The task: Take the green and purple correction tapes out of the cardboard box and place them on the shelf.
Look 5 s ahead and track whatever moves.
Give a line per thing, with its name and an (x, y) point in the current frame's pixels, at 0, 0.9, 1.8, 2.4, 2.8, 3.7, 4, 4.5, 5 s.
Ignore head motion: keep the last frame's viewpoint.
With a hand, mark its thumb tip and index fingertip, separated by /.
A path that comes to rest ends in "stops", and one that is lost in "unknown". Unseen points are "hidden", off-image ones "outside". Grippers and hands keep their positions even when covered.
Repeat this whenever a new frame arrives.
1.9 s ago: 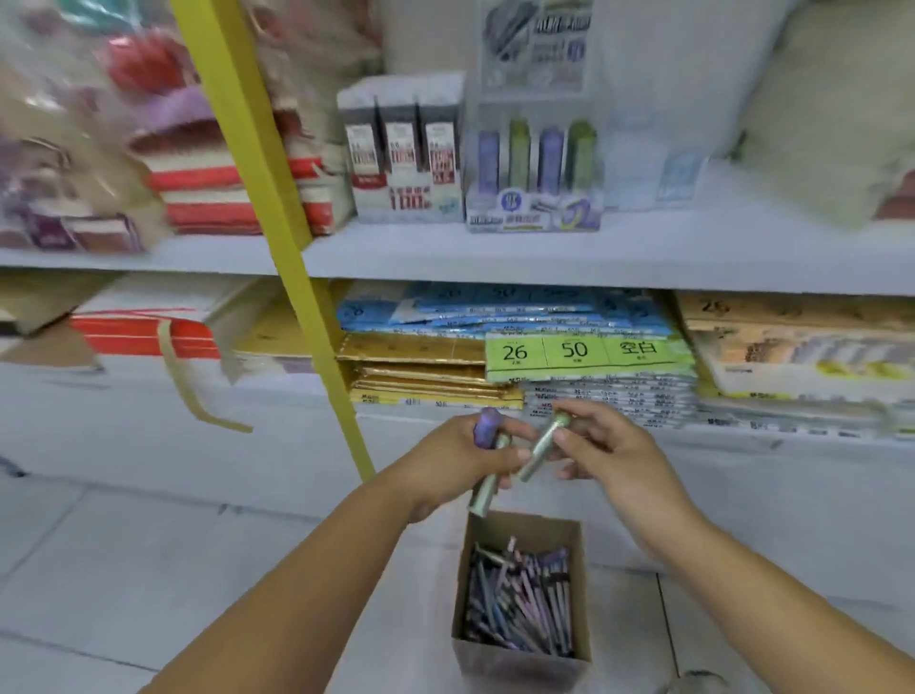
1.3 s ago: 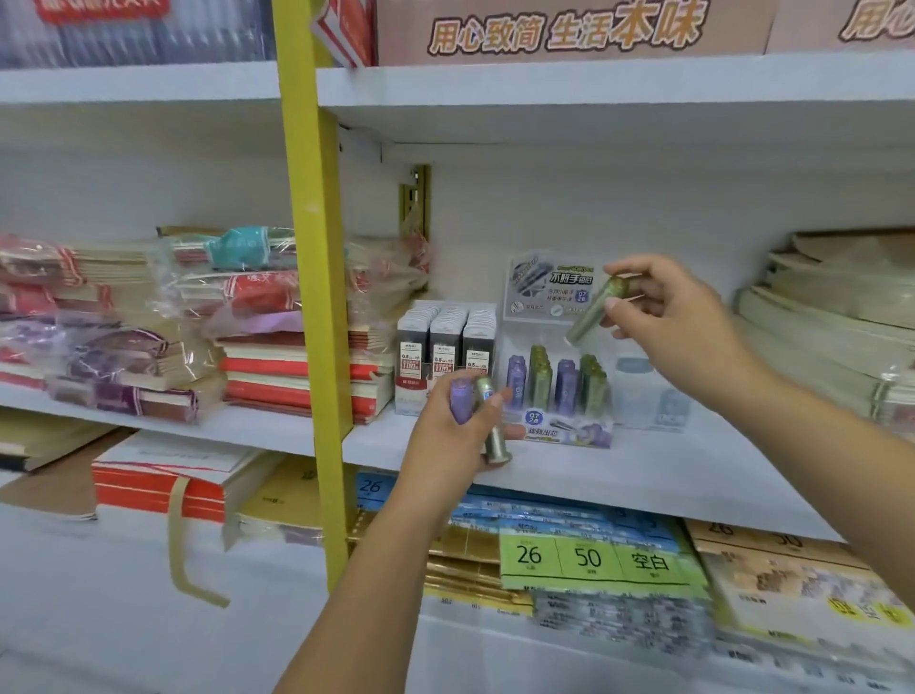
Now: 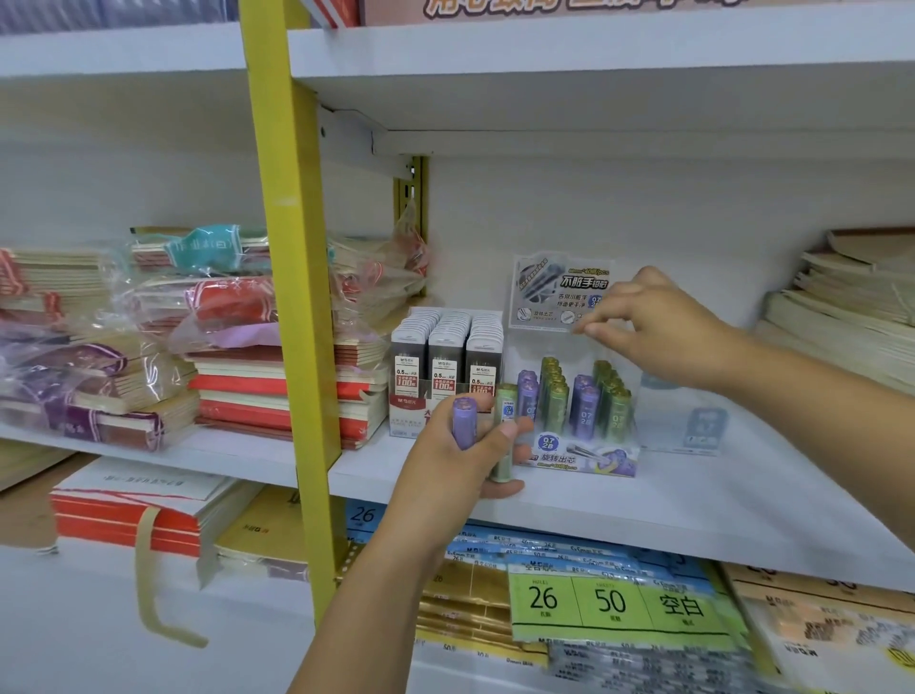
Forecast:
green correction tape tube: (505, 429) (558, 343) (549, 356) (546, 364) hidden hidden hidden hidden hidden
purple correction tape tube: (465, 424) (481, 419) (493, 411) (491, 397) (522, 391) (529, 366) (524, 371) hidden hidden
left hand: (509, 420)/(503, 395) (528, 428)/(507, 413) (505, 414)/(513, 398) (488, 404)/(514, 406) (512, 413)/(530, 403) (523, 448)/(532, 426) (522, 453)/(532, 421) outside outside
right hand: (580, 324)/(566, 326) (571, 327)/(567, 297) (540, 352)/(550, 333) (523, 330)/(509, 330) (530, 356)/(527, 341) (522, 358)/(525, 343) (518, 348)/(516, 358) (562, 570)/(539, 571) outside

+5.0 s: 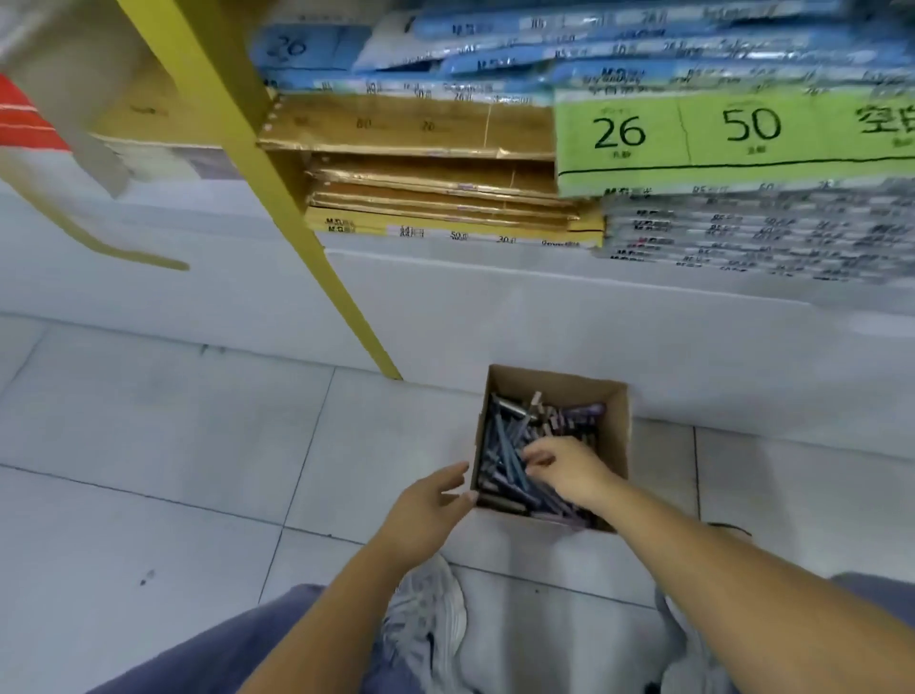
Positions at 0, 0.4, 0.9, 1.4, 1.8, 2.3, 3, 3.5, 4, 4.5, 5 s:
green correction tape tube: (502, 502) (502, 502) (502, 502) (502, 502) (512, 493) (612, 413) (697, 394) (672, 409) (649, 384) (648, 390) (699, 432)
purple correction tape tube: hidden hidden hidden (549, 484) (541, 483) (657, 429) (710, 459) (692, 464) (668, 454) (664, 451) (674, 411)
purple correction tape tube: (583, 412) (583, 412) (583, 412) (583, 412) (583, 412) (587, 418) (590, 425) (515, 414) (528, 421) (524, 418) (544, 407)
green correction tape tube: (510, 406) (510, 406) (510, 406) (510, 406) (510, 406) (510, 406) (510, 406) (510, 406) (523, 404) (533, 400) (559, 369)
left hand: (477, 490)/(471, 459) (474, 494)/(490, 461) (474, 492)/(482, 458) (475, 491)/(483, 455) (474, 491)/(482, 455) (523, 438)/(527, 413) (593, 436)/(589, 417) (525, 411)/(527, 415) (538, 414)/(528, 395) (545, 405)/(538, 411) (581, 370)/(586, 366)
right hand: (529, 473)/(520, 457) (519, 504)/(511, 478) (516, 509)/(519, 494) (550, 510)/(552, 504) (540, 507)/(542, 501) (626, 423)/(608, 414) (687, 446)/(675, 431) (665, 451)/(655, 434) (644, 439)/(638, 423) (635, 440)/(630, 427) (635, 406)/(623, 390)

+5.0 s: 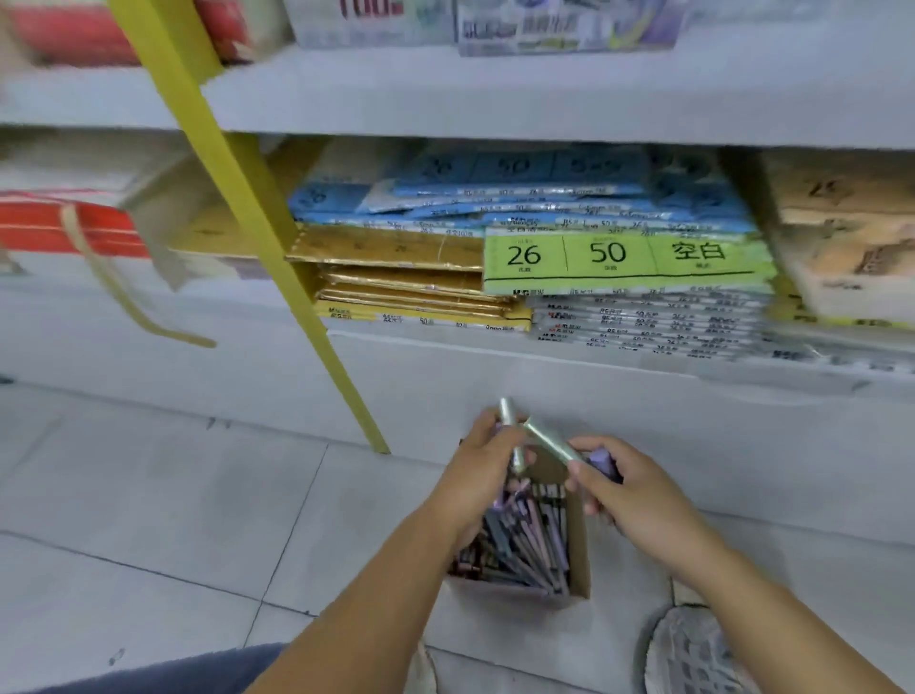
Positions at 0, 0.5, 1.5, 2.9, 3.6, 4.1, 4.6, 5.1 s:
green correction tape tube: (555, 444) (546, 264) outside outside outside outside outside outside
purple correction tape tube: (602, 467) (636, 249) (571, 19) outside outside outside stops
purple correction tape tube: (499, 465) (443, 253) (411, 151) hidden outside outside (408, 3) (409, 7)
green correction tape tube: (512, 434) (471, 249) (417, 85) outside outside outside outside outside
left hand: (526, 432)/(530, 429) (533, 252)/(531, 239) (481, 18)/(452, 49) outside outside outside outside outside
right hand: (572, 464)/(561, 449) (573, 270)/(551, 244) outside outside outside outside outside outside

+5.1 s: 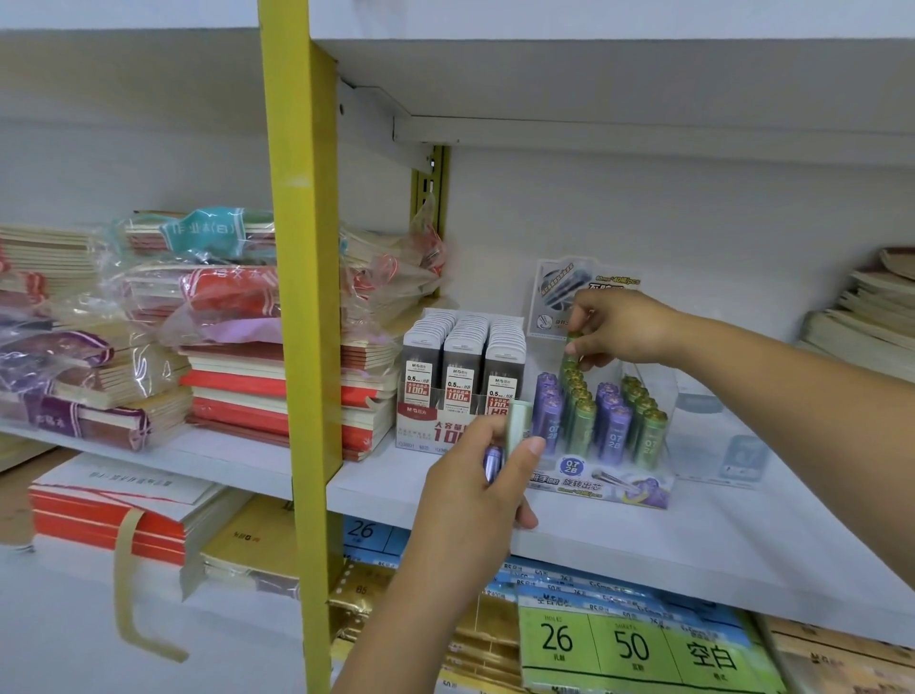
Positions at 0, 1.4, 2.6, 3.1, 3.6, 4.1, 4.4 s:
purple correction tape tube: (493, 464) (497, 467) (520, 465) (514, 438) stops
green correction tape tube: (518, 432) (596, 460) (637, 331) (629, 349) (627, 366) (625, 375) (625, 382)
left hand: (535, 435)/(536, 445) (547, 438)/(556, 443) (538, 445)/(522, 392) (526, 433)/(544, 400) (525, 431)/(543, 397) (524, 432)/(541, 400) (522, 436)/(533, 401)
right hand: (568, 350)/(575, 334) (585, 491)/(580, 452) (630, 322)/(639, 285) (624, 344)/(623, 316) (623, 364)/(625, 344) (618, 358)/(611, 346) (613, 365)/(611, 361)

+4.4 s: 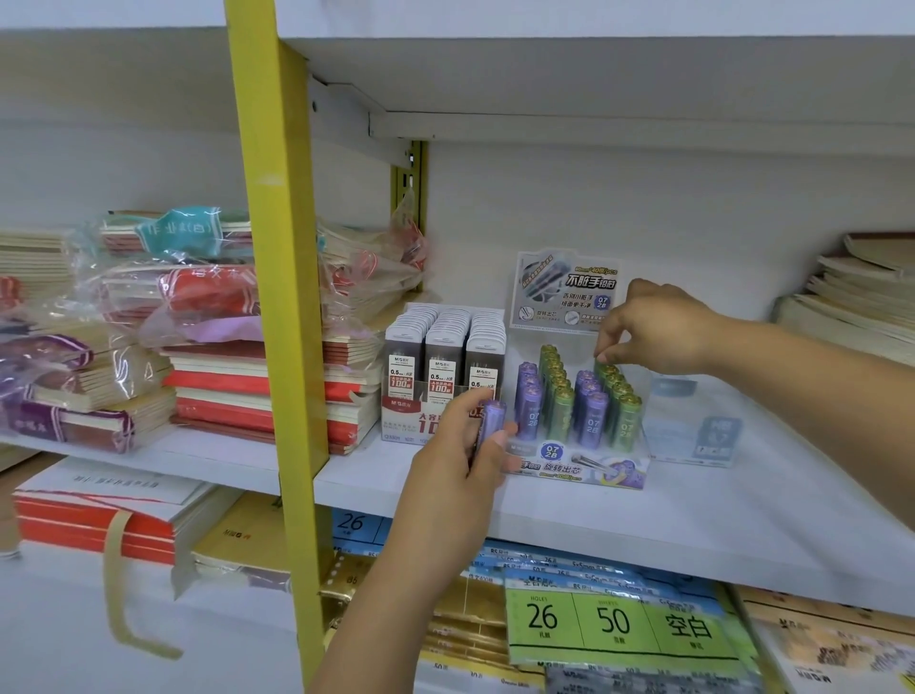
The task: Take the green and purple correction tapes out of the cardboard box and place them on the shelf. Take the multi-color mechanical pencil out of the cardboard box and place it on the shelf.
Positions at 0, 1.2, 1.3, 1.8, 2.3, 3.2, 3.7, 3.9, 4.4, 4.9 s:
purple correction tape tube: (490, 428) (609, 320) (608, 309) (584, 360) (589, 385) hidden hidden hidden hidden hidden
left hand: (503, 424)/(512, 390) (549, 444)/(543, 398) (545, 454)/(544, 409) (541, 462)/(542, 426) (515, 495)/(526, 456) outside outside outside outside outside
right hand: (592, 353)/(590, 350) (625, 291)/(640, 277) (610, 286)/(625, 274) (572, 355)/(582, 339) (611, 322)/(582, 317) outside outside outside outside outside

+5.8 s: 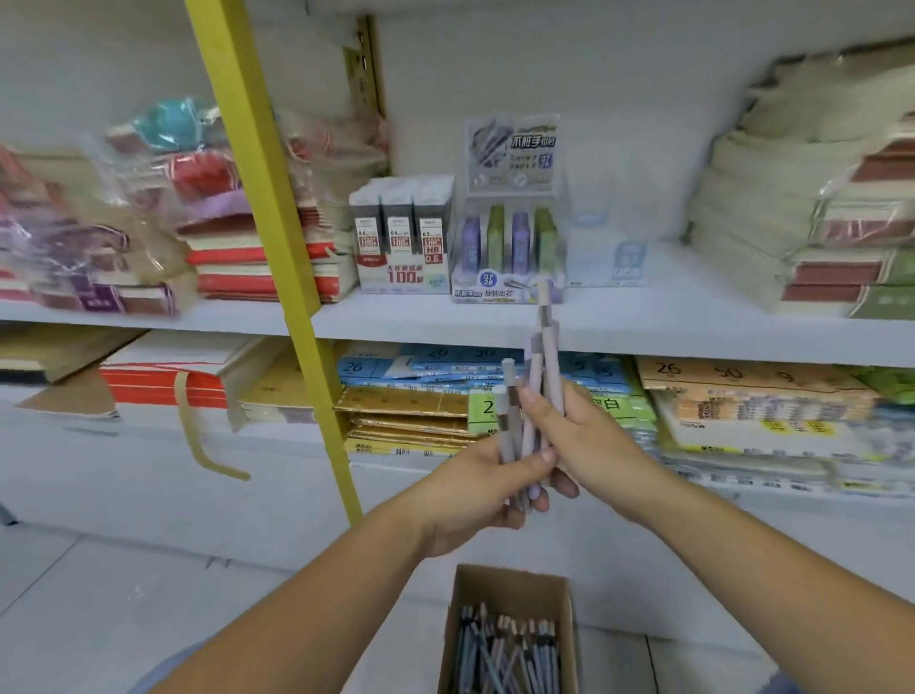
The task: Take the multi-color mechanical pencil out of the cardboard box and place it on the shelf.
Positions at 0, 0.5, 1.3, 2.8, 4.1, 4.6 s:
pale pink mechanical pencil: (550, 355) (570, 269) (587, 259) (585, 165) (570, 207) (575, 200)
bunch of pastel mechanical pencils: (519, 436) (530, 348) (503, 321) (493, 225) (496, 225) (486, 223)
left hand: (556, 449)/(563, 468) (566, 363)/(571, 371) (542, 336)/(526, 370) (520, 231)/(518, 266) (522, 234)/(520, 268) (515, 228)/(534, 231)
right hand: (517, 383)/(508, 395) (545, 309)/(527, 305) (566, 295)/(551, 302) (584, 150)/(586, 118) (573, 182)/(562, 154) (609, 266)/(610, 206)

